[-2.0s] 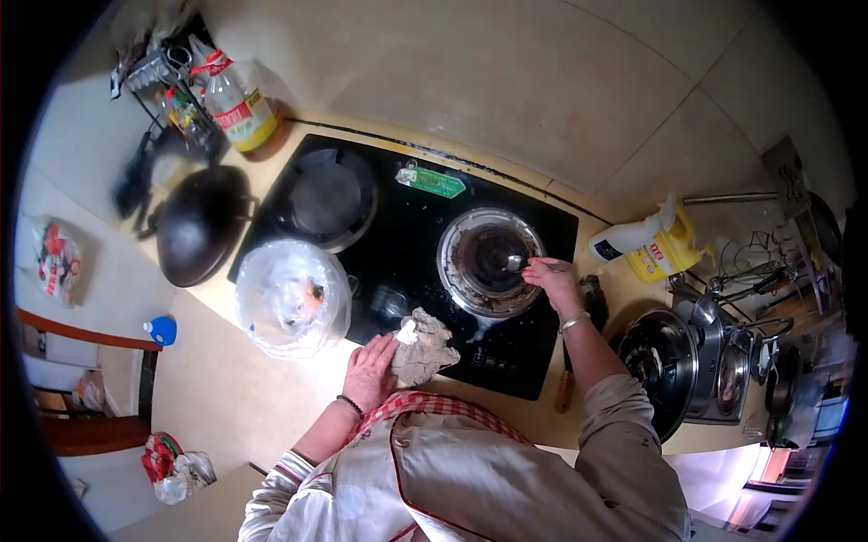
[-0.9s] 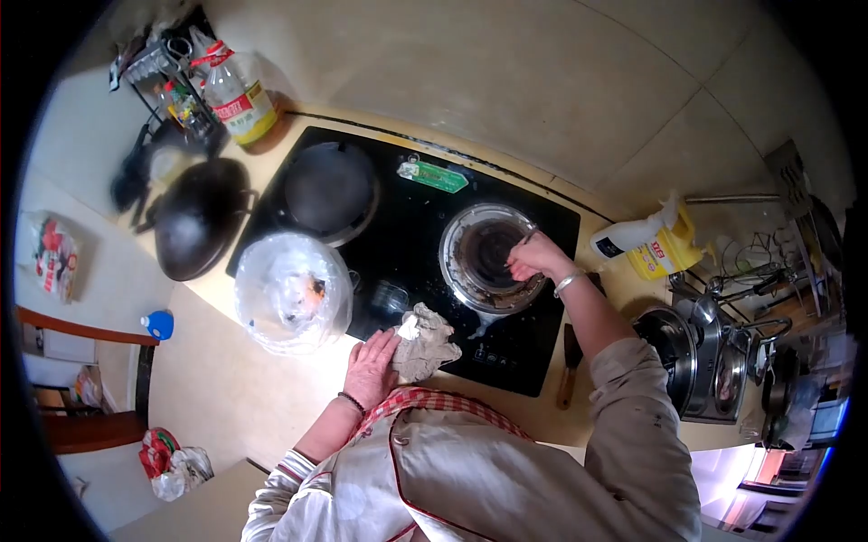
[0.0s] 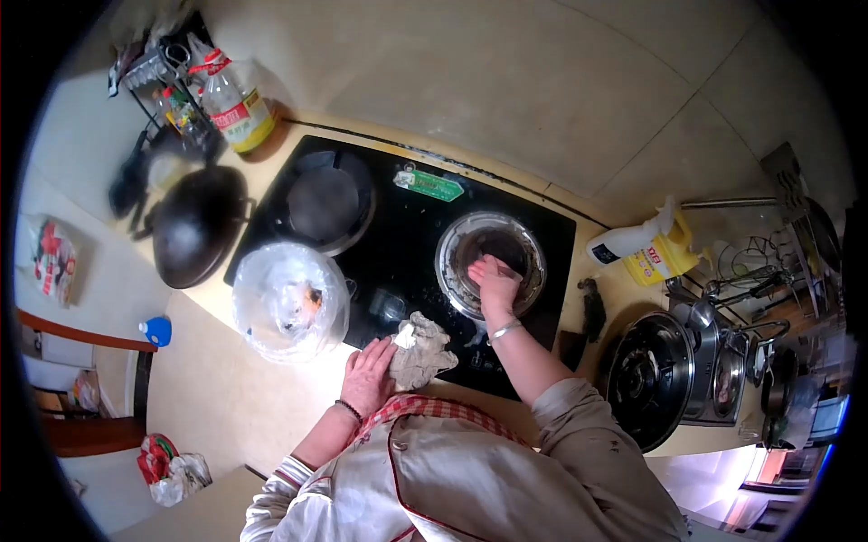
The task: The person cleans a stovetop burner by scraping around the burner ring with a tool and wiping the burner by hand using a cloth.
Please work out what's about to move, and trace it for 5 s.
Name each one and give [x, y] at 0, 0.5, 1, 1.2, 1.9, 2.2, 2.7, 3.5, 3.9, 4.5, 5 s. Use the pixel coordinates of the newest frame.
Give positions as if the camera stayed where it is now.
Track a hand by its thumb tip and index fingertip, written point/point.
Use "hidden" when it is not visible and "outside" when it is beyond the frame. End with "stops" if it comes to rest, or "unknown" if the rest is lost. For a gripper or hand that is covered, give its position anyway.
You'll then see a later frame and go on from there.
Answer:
metal spoon: [498, 270] [527, 282] [533, 264] [529, 255] [397, 254] [314, 321] [543, 241] [512, 233] [518, 246] [553, 241] [551, 244]
right hand: [486, 256]/[480, 258] [515, 275]/[512, 268] [529, 261]/[526, 255] [520, 253]/[517, 246] [406, 274]/[399, 264] [340, 337]/[323, 327] [532, 229]/[526, 238] [502, 230]/[501, 239] [505, 240]/[500, 240] [541, 229]/[530, 235] [540, 233]/[530, 240]

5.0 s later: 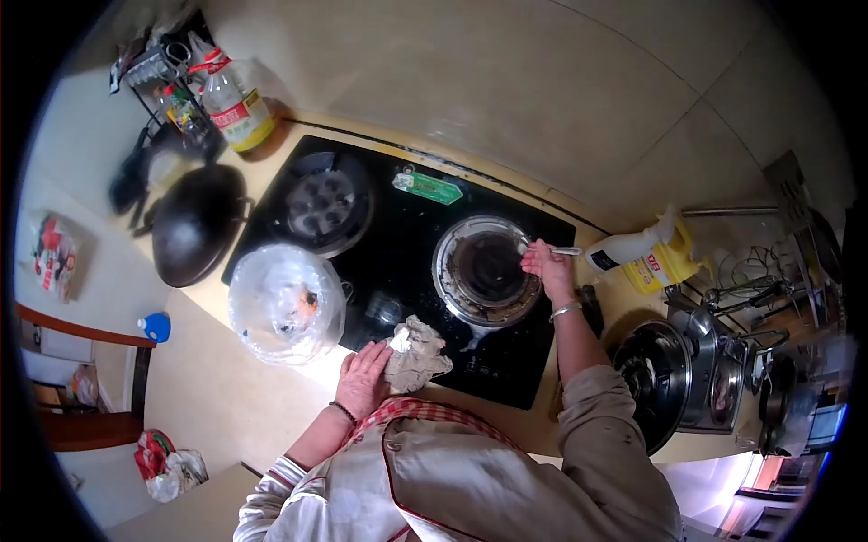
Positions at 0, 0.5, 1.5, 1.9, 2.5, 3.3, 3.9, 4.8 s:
metal spoon: [549, 249] [551, 253] [531, 238] [548, 240] [560, 257] [553, 264] stops
right hand: [538, 238]/[528, 245] [540, 246]/[531, 252] [520, 241]/[522, 252] [534, 234]/[528, 242] [545, 248]/[537, 256] [542, 256]/[537, 254] [549, 257]/[538, 261] [551, 256]/[539, 259]

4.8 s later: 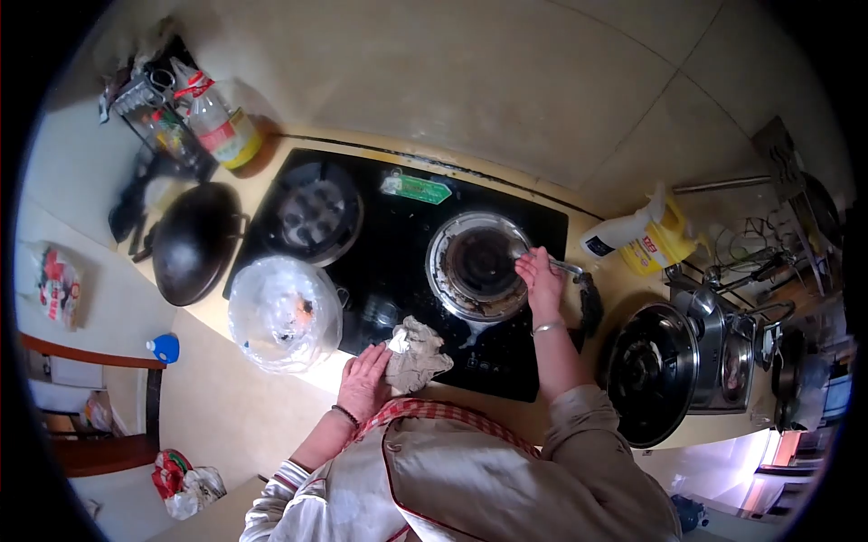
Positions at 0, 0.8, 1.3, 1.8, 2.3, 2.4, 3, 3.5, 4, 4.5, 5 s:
metal spoon: [547, 260] [542, 244] [533, 252] [530, 252] [540, 263] [544, 270] [538, 269] [536, 256] [539, 258] [528, 275] [527, 281]
right hand: [542, 247]/[531, 251] [536, 237]/[528, 239] [522, 253]/[520, 246] [521, 253]/[519, 247] [535, 260]/[528, 258] [537, 265]/[530, 264] [529, 265]/[529, 258] [526, 254]/[521, 250] [531, 256]/[526, 251] [526, 282]/[520, 275] [526, 289]/[518, 282]

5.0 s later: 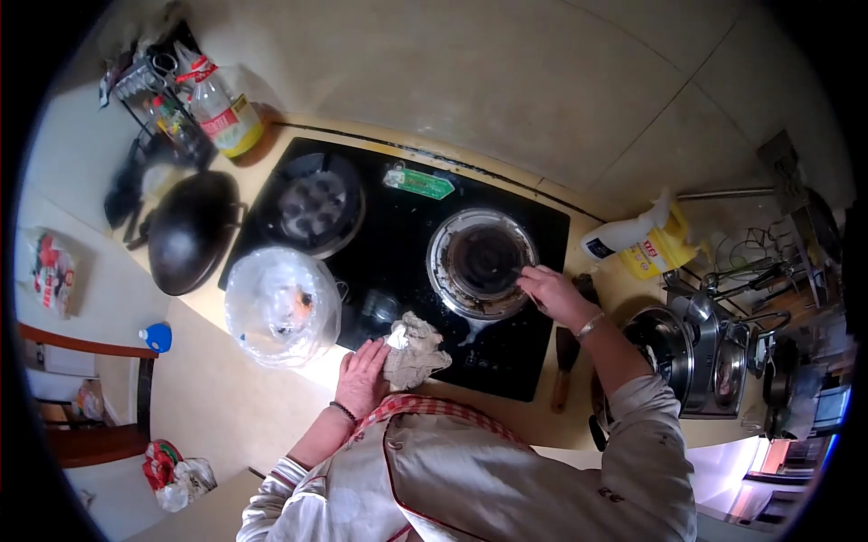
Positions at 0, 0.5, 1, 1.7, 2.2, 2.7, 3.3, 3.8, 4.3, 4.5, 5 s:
metal spoon: [529, 280] [515, 246] [531, 255] [537, 274] [521, 286] [492, 295] [564, 307] [537, 267] [513, 256] [520, 252] [510, 236]
right hand: [528, 289]/[520, 281] [509, 247]/[503, 241] [524, 255]/[519, 250] [530, 270]/[526, 268] [512, 283]/[512, 281] [486, 296]/[485, 296] [559, 308]/[557, 297] [532, 266]/[530, 256] [509, 253]/[505, 245] [514, 250]/[509, 245] [502, 238]/[498, 232]

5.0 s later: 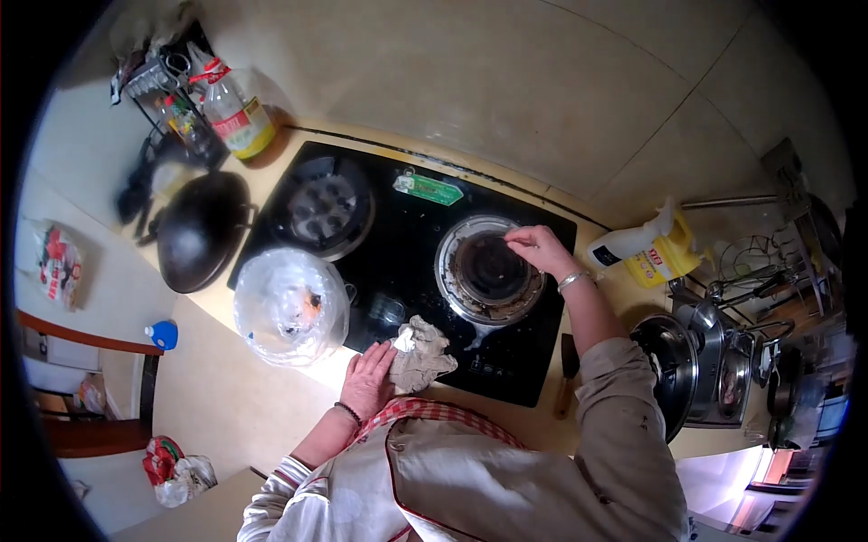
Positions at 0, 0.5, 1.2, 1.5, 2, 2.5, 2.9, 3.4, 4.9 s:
metal spoon: [517, 241] [522, 231] [544, 250] [531, 238] [512, 229] [535, 239] [545, 258] [542, 276] [549, 259]
right hand: [509, 243]/[506, 237] [512, 235]/[513, 237] [532, 248]/[530, 252] [520, 237]/[518, 237] [503, 236]/[502, 235] [524, 242]/[519, 241] [536, 254]/[531, 253] [533, 269]/[529, 271] [543, 255]/[540, 250]

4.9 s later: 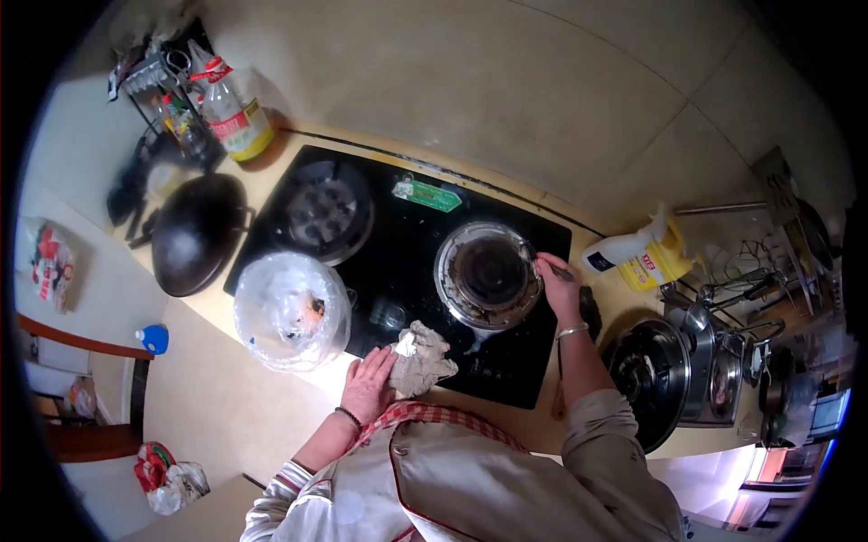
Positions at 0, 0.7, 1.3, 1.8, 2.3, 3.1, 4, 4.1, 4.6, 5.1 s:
metal spoon: [547, 264] [513, 258] [537, 255] [543, 285] [540, 265] [511, 244] [535, 293] [537, 295] [504, 308] [489, 268]
right hand: [541, 260]/[538, 255] [508, 257]/[505, 250] [527, 255]/[525, 253] [536, 284]/[533, 281] [533, 257]/[527, 256] [506, 247]/[502, 246] [526, 286]/[524, 279] [525, 290]/[524, 283] [493, 303]/[490, 294] [485, 262]/[480, 262]

